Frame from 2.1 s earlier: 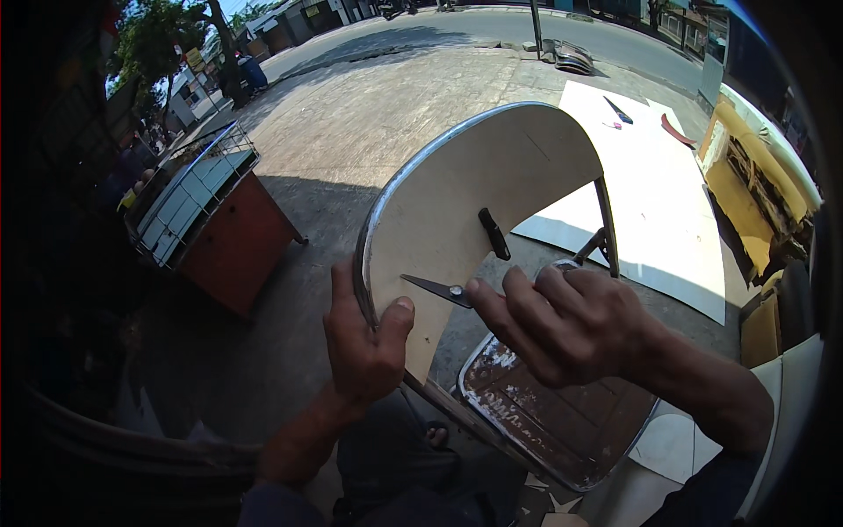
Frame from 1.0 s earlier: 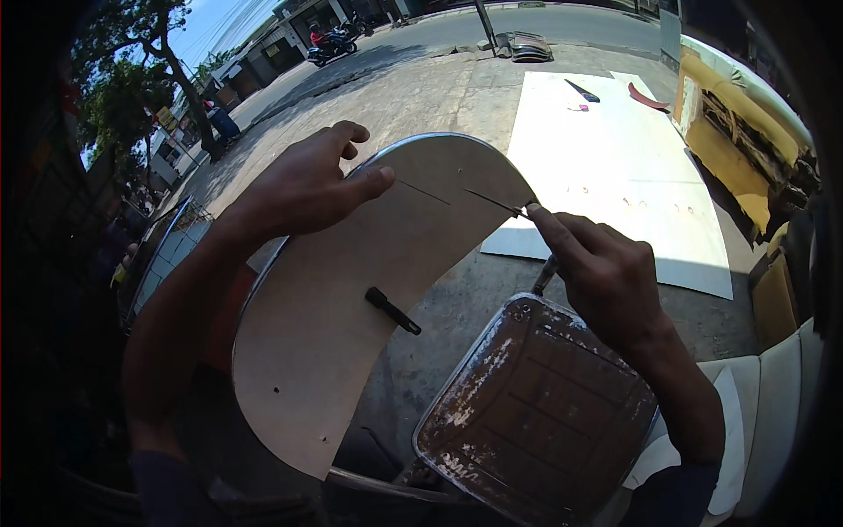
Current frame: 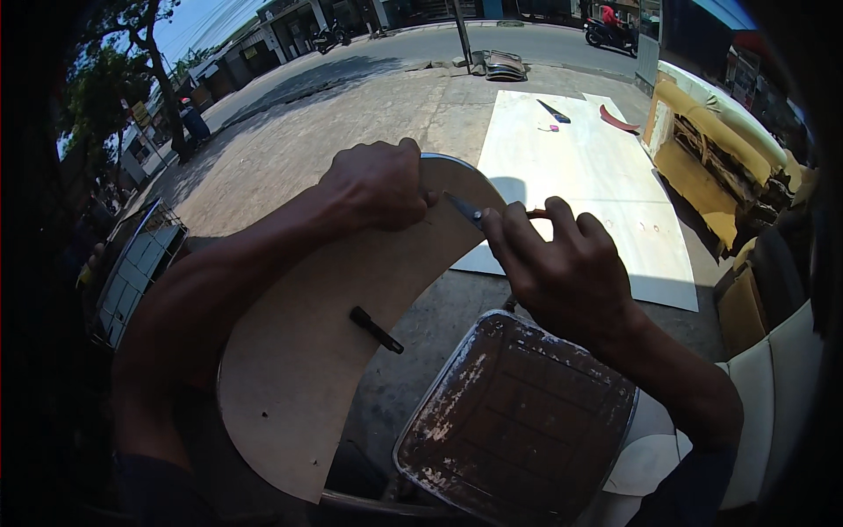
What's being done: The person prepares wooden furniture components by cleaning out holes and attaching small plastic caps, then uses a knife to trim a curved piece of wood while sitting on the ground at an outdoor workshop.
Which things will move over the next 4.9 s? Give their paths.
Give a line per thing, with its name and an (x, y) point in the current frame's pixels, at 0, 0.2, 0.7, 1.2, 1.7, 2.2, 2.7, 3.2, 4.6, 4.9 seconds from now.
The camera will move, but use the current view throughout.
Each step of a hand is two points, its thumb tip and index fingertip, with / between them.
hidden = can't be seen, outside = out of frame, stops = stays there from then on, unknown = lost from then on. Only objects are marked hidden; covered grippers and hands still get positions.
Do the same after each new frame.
red-handled scissors: (479, 216) (472, 204) (489, 247) (520, 255) (513, 254) (511, 240) (499, 247) (627, 514) outside outside
curved plywood backrest panel with holes: (332, 306) (333, 307) (335, 304) (328, 303) (328, 304) (337, 302) (331, 297) (336, 280) hidden hidden
metal folding chair with brown seat: (516, 419) (517, 424) (518, 430) (518, 428) (515, 426) (517, 426) (515, 425) (520, 410) (535, 421) (535, 421)
left hand: (435, 200)/(400, 173) (435, 200)/(401, 173) (431, 199)/(395, 169) (429, 195)/(395, 165) (431, 198)/(396, 168) (437, 197)/(401, 170) (436, 193)/(401, 163) (415, 177)/(391, 138) outside outside
right hand: (520, 243)/(511, 216) (511, 230)/(518, 217) (534, 270)/(515, 245) (546, 285)/(534, 258) (531, 268)/(537, 257) (517, 275)/(522, 260) (521, 271)/(526, 259) (613, 522)/(617, 511) outside outside

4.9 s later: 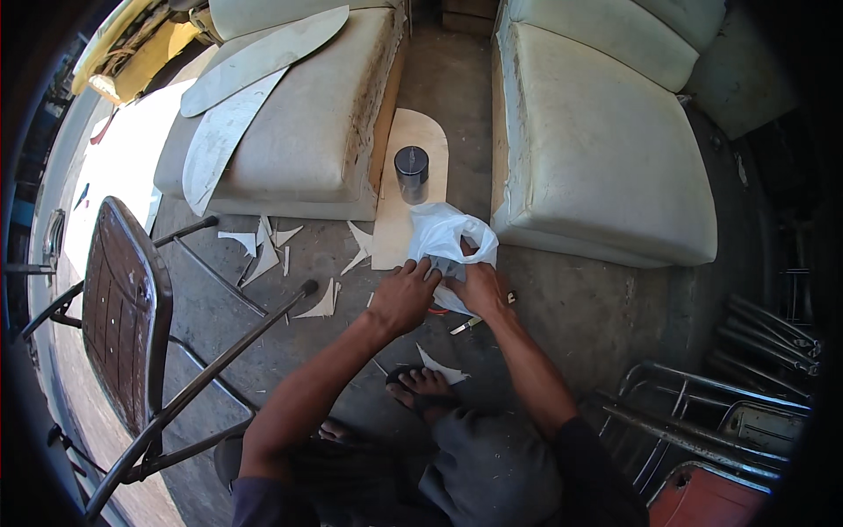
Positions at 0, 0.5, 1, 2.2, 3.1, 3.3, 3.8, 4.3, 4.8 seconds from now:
white plastic bag: (452, 250) (476, 268) (485, 281) (468, 246) stops
clear plastic bag of clips: hidden (475, 268) (534, 187) (366, 273) (372, 327) (376, 331) (377, 334) (355, 330) (319, 335)
small black clip: hidden hidden hidden hidden hidden hidden hidden (424, 303) (385, 307)
left hand: (423, 299)/(430, 277) (429, 314)/(437, 304) (439, 309)/(440, 283) (304, 239)/(332, 227) (341, 325)/(358, 326) (338, 321)/(356, 323) (339, 320)/(353, 324) (314, 311)/(304, 310) (378, 308)/(385, 303)
right hand: (453, 273)/(459, 251) (523, 284)/(524, 282) (683, 242)/(669, 217) (461, 246)/(454, 230) (399, 329)/(399, 308) (387, 329)/(385, 306) (372, 329)/(369, 315) (422, 300)/(426, 292) (387, 314)/(389, 298)

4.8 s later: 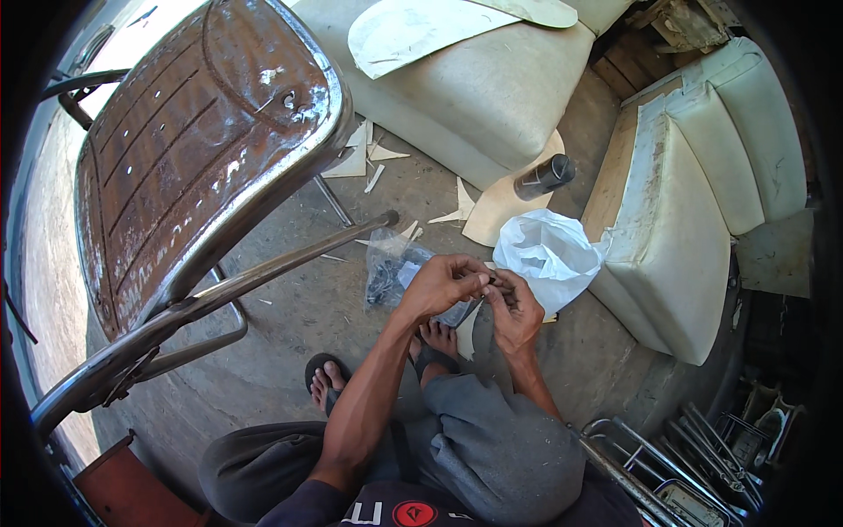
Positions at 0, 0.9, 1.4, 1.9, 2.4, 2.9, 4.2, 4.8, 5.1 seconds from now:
clear plastic bag of clips: (402, 274) (433, 292) (436, 302) stops
pointed plywood scrap: hidden hidden hidden hidden (379, 160) (460, 211) (453, 204) stops
curved triangular plywood scrap: (395, 241) (395, 241) (395, 241) (428, 254) hidden hidden hidden hidden hidden
small black clip: (490, 279) (430, 272) (402, 269) (402, 244) (392, 229) (420, 218) (437, 216) (436, 226) (438, 225)
left hand: (489, 277)/(487, 275) (415, 288)/(413, 283) (403, 261)/(404, 265) (399, 240)/(401, 241) (384, 231)/(386, 226) (413, 218)/(411, 201) (438, 223)/(431, 211) (431, 220)/(429, 218) (431, 221)/(428, 218)
right hand: (490, 287)/(496, 273) (487, 297)/(487, 293) (440, 242)/(435, 230) (443, 263)/(445, 247) (393, 171)/(397, 160) (464, 244)/(466, 228) (464, 248)/(461, 239) stops

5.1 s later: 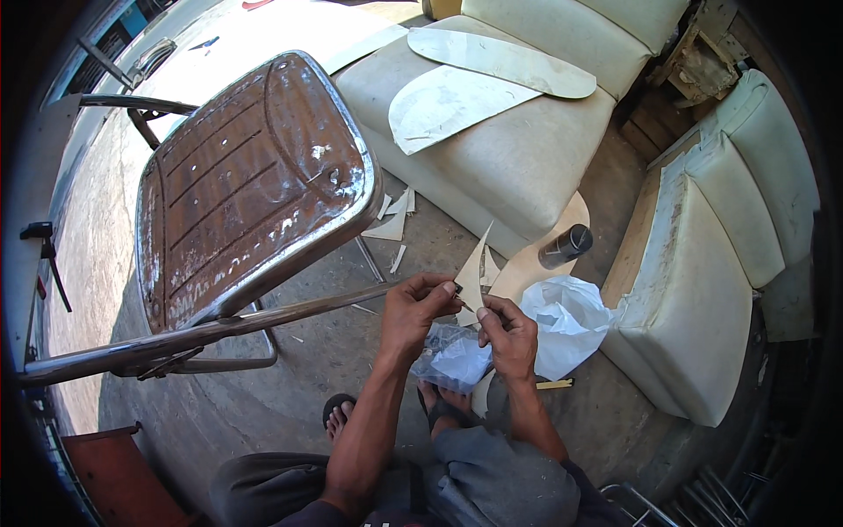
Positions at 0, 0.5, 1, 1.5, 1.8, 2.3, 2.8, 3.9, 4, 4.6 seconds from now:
pointed plywood scrap: (472, 274) (470, 274) (473, 273) (462, 278) (465, 279) (479, 298) (487, 297) (470, 293) (476, 310) (473, 316)
small black clip: (457, 289) (457, 289) (457, 284) (451, 282) (452, 285) (467, 296) (477, 294) (469, 303) stops
left hand: (451, 284)/(450, 281) (452, 286)/(450, 281) (459, 292)/(454, 278) (451, 287)/(446, 275) (453, 289)/(447, 279) (465, 302)/(452, 286) (477, 304)/(471, 303) (465, 297)/(461, 290) (466, 301)/(462, 295) (465, 313)/(458, 314)
right hand: (481, 312)/(479, 303) (480, 313)/(477, 303) (477, 311)/(475, 300) (469, 317)/(467, 305) (468, 319)/(466, 306) (479, 294)/(474, 300) (489, 295)/(483, 298) (476, 288)/(465, 285) (480, 291)/(468, 290) (487, 299)/(471, 302)

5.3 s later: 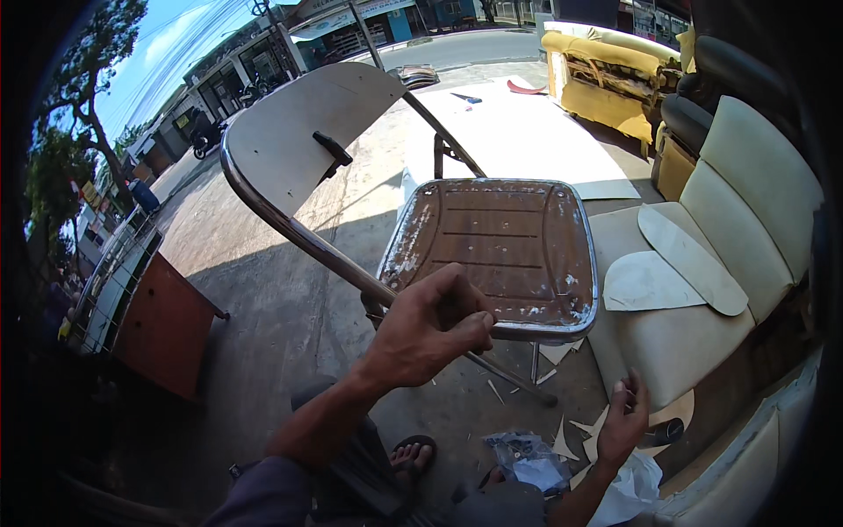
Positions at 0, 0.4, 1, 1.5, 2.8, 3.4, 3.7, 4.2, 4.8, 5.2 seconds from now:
bar clamp with red handle: (332, 152) (332, 152) (332, 152) (329, 177) (320, 177) (316, 181) (323, 180) (347, 165) (399, 214) (519, 222)
left hand: (492, 322)/(476, 320) (275, 249)/(273, 246) (324, 176)/(307, 163) (326, 157)/(324, 160) (293, 153)/(316, 171) (286, 157)/(314, 165) (286, 61)/(303, 76) (308, 171)/(320, 172) (323, 103)/(314, 88) (287, 71)/(289, 69)
right hand: (614, 390)/(631, 375) (390, 206)/(397, 190) (355, 188)/(366, 187) (356, 162)/(366, 151) (357, 162)/(362, 161) (355, 161)/(360, 161) (363, 164)/(370, 165) (368, 159)/(373, 161) (426, 200)/(431, 202) (574, 242)/(571, 242)

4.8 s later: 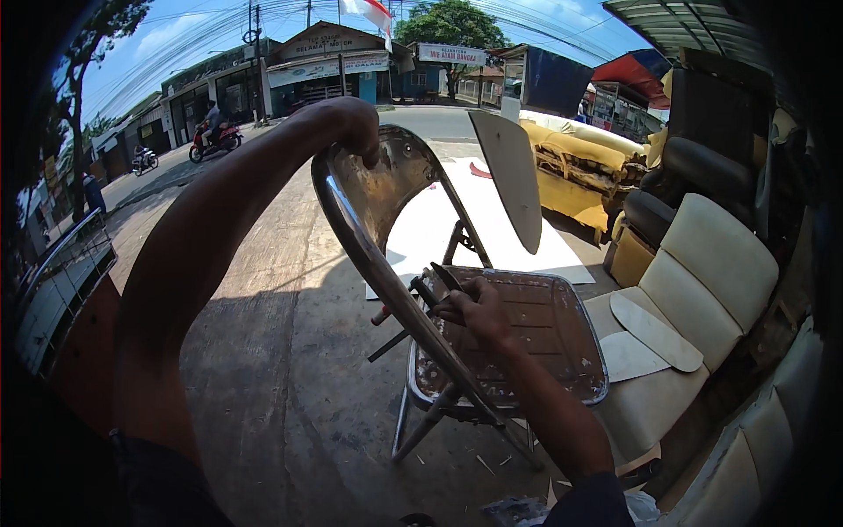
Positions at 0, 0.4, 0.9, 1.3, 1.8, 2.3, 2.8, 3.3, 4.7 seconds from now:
curved plywood backrest panel with holes: (511, 178) (511, 178) (511, 178) (641, 371) (503, 449) (499, 493) (514, 513) stops
metal folding chair with brown seat: (514, 336) (521, 341) (533, 342) (509, 263) (504, 252) stops
bar clamp with red handle: (421, 298) (551, 316) (709, 370) (700, 372) stops
left hand: (376, 165)/(361, 143) (397, 121)/(390, 117) (411, 334)/(409, 345) (445, 223)/(435, 240) (507, 406)/(515, 417) (502, 426)/(511, 440) (529, 446)/(528, 464) (533, 443)/(533, 461) (556, 459)/(567, 428)
right hand: (454, 288)/(455, 289) (594, 332)/(588, 332) (710, 385)/(708, 385) (650, 399)/(666, 385) (538, 497)/(533, 501) (528, 481)/(520, 476) (512, 486)/(517, 477) (524, 485)/(531, 472) (573, 458)/(579, 450)

